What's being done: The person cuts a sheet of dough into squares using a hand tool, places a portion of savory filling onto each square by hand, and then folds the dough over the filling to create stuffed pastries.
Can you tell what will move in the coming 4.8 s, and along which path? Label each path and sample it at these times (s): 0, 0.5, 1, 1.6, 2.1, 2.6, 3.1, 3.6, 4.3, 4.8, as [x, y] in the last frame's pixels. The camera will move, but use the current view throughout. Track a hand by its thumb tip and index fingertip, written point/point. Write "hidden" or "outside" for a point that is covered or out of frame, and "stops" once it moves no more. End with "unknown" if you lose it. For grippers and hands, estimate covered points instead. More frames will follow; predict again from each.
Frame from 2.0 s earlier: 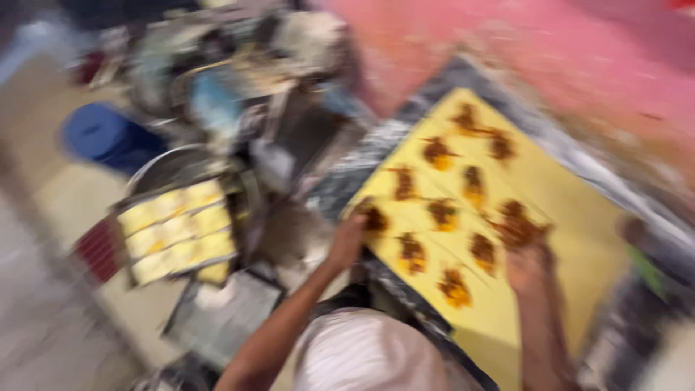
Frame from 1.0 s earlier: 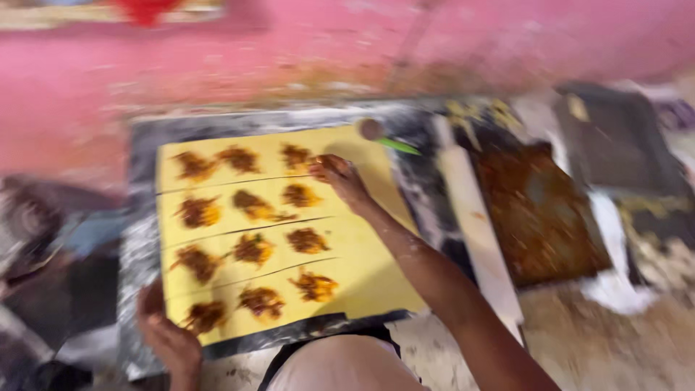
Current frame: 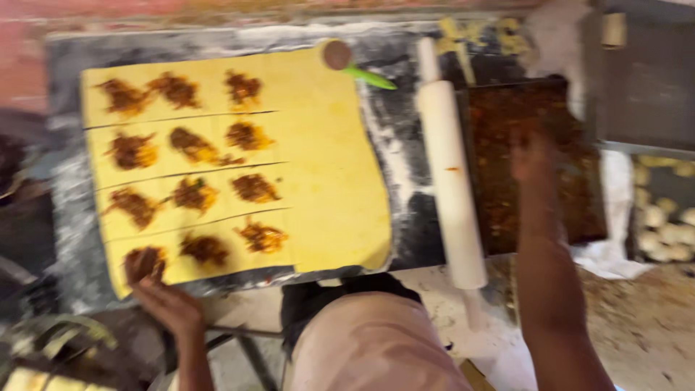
dough square with filling: [142, 265] [142, 265] [142, 265] [160, 268] [235, 240] [331, 203] [453, 213] [464, 232] [448, 290] [367, 313]
peeled boiled egg: hidden hidden hidden hidden hidden hidden hidden [669, 207] [455, 285] [367, 300]
left hand: [142, 278]/[128, 256] [76, 308]/[60, 288] [71, 338]/[69, 325] [151, 272]/[149, 261] [188, 218]/[203, 203] [331, 196]/[341, 182] [442, 197]/[453, 191] [459, 229]/[465, 219] [462, 291]/[450, 264] [373, 313]/[362, 283]
right hand: [532, 118]/[530, 111] [337, 75]/[330, 68] [240, 77]/[240, 72] [223, 64]/[221, 56] [406, 124]/[404, 98] [509, 206]/[512, 194] [565, 256]/[567, 241] [671, 199]/[680, 189] [470, 285]/[460, 263] [376, 295]/[362, 293]

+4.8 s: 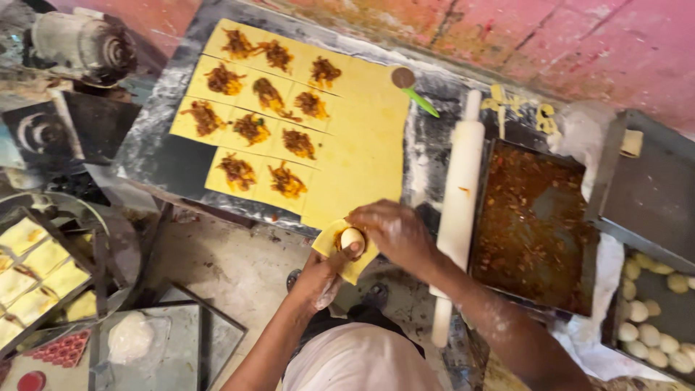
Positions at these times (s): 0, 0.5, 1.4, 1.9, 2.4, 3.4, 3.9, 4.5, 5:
dough square with filling: [347, 249] [254, 223] [203, 192] [162, 181] [114, 175] [191, 120] [219, 129] [158, 124] [118, 136]
peeled boiled egg: [352, 240] [263, 212] hidden hidden hidden hidden hidden hidden hidden
left hand: [353, 247]/[353, 229] [265, 222]/[273, 198] [209, 197]/[207, 176] [168, 187]/[168, 167] [114, 167]/[135, 157] [183, 116]/[196, 99] [211, 123]/[211, 113] [162, 127]/[157, 117] [109, 134]/[121, 122]
right hand: [362, 230]/[353, 222] [282, 243]/[266, 227] [226, 195]/[224, 191] [161, 168]/[164, 152] [143, 186]/[108, 158] [221, 143]/[228, 132] [243, 147]/[232, 118] [181, 145]/[164, 117] [131, 153]/[116, 127]

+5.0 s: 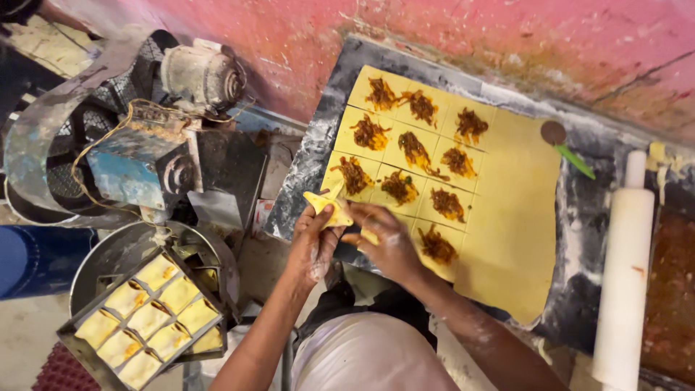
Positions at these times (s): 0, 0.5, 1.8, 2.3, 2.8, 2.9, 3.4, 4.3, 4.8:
dough square with filling: [329, 207] [313, 212] stops
dough square with filling: [351, 175] [351, 175] [366, 183] [360, 228] [383, 213] [379, 211] [332, 182] [320, 178] [296, 154]
green-handled wheel cutter: [565, 148] [565, 148] [565, 148] [565, 148] [565, 148] [565, 148] [548, 133] [334, 148] [345, 180]
left hand: [330, 210]/[333, 193] [317, 221]/[305, 201] [309, 154]/[365, 156] [329, 191]/[373, 207] [375, 195]/[390, 198] [373, 198]/[384, 198] [321, 168]/[323, 167] [314, 171]/[318, 175] [281, 144]/[296, 143]
right hand: [355, 235]/[350, 210] [386, 242]/[384, 228] [441, 225]/[439, 207] [380, 243]/[359, 223] [547, 163]/[547, 161] [595, 163]/[595, 161] [555, 162]/[557, 156] [345, 165]/[340, 143] [354, 207]/[359, 183]

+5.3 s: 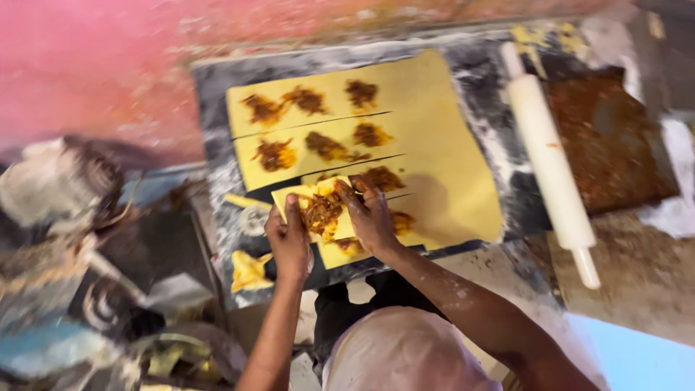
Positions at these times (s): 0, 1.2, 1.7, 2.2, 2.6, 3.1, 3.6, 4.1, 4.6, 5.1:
dough square with filling: [318, 211] [652, 199] [574, 195] [553, 202] [495, 215] [502, 231] [540, 218] [521, 221] [467, 219] [419, 239]
peeled boiled egg: hidden hidden hidden [668, 179] [504, 210] [504, 233] hidden hidden hidden hidden
left hand: [293, 200]/[304, 210] [657, 184]/[642, 182] [576, 190]/[567, 187] [542, 191]/[544, 183] [491, 213]/[484, 200] [511, 236]/[497, 214] [526, 212]/[526, 200] [529, 224]/[520, 198] [478, 227]/[464, 209] [429, 242]/[423, 218]
right hand: [342, 188]/[342, 190] outside outside [676, 191]/[685, 175] [512, 222]/[500, 197] [542, 214]/[539, 194] [558, 237]/[555, 219] [532, 222]/[529, 197] [486, 216]/[462, 209] [415, 215]/[411, 201]

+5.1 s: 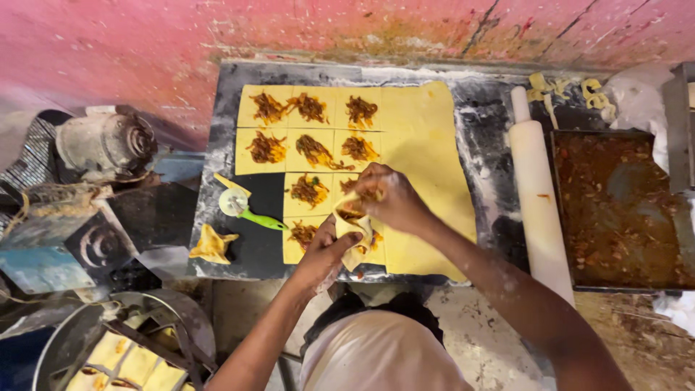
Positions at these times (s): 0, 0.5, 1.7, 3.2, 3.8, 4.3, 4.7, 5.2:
dough square with filling: [353, 228] [342, 220] [334, 185] [282, 211] [234, 192] [222, 194] stops
dough square with filling and green garnish: [308, 192] [308, 192] [308, 192] [308, 192] [308, 192] [309, 184] [301, 183] [212, 219]
left hand: [360, 231]/[362, 210] [337, 215]/[333, 214] [324, 205]/[312, 180] [257, 213]/[261, 199] [231, 186]/[213, 174] [298, 172]/[297, 181] [285, 168]/[296, 167] [183, 223]/[214, 200]
right hand: [354, 205]/[353, 192] [363, 244]/[345, 223] [361, 184]/[351, 151] [293, 238]/[278, 212] [379, 224]/[378, 214] [368, 236]/[368, 222] [392, 239]/[391, 228] [318, 225]/[320, 217]

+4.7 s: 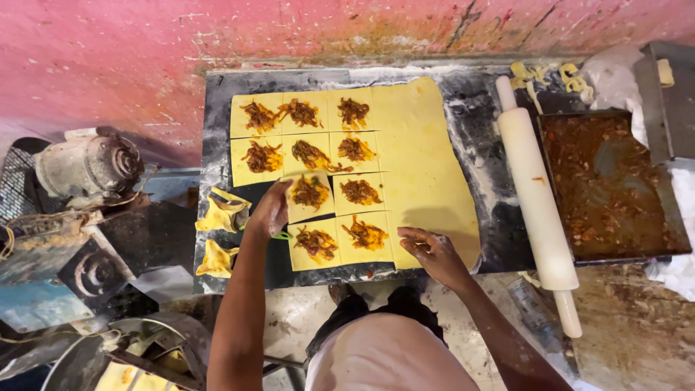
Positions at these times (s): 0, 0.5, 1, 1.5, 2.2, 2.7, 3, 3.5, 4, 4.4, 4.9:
dough square with filling and green garnish: [309, 194] [215, 248] [194, 296] [245, 221] [236, 226] [208, 244] [294, 210] [563, 195] outside outside outside
green-handled wheel cutter: [276, 234] [252, 228] [237, 224] [269, 188] [314, 212] [271, 191] [271, 191] [271, 191] hidden hidden hidden
gray metal baking tray: [670, 103] [670, 103] [670, 103] [670, 103] [670, 103] [670, 103] [670, 103] [670, 103] [670, 103] [641, 128] [627, 138]
left hand: [288, 181]/[299, 179] [195, 245]/[223, 219] [210, 280]/[225, 267] [254, 215]/[264, 208] [244, 223]/[255, 215] [223, 236]/[237, 222] [280, 211]/[294, 198] [443, 184]/[458, 182] [566, 173]/[585, 172] [571, 167]/[581, 167] [594, 159]/[603, 157]
right hand: [404, 243]/[400, 232] [329, 236]/[329, 227] [262, 233]/[262, 218] [283, 195]/[275, 177] [325, 221]/[306, 201] [268, 216]/[263, 219] [327, 188]/[332, 192] [486, 206]/[492, 196] [672, 203]/[672, 194] [630, 182]/[634, 175] outside

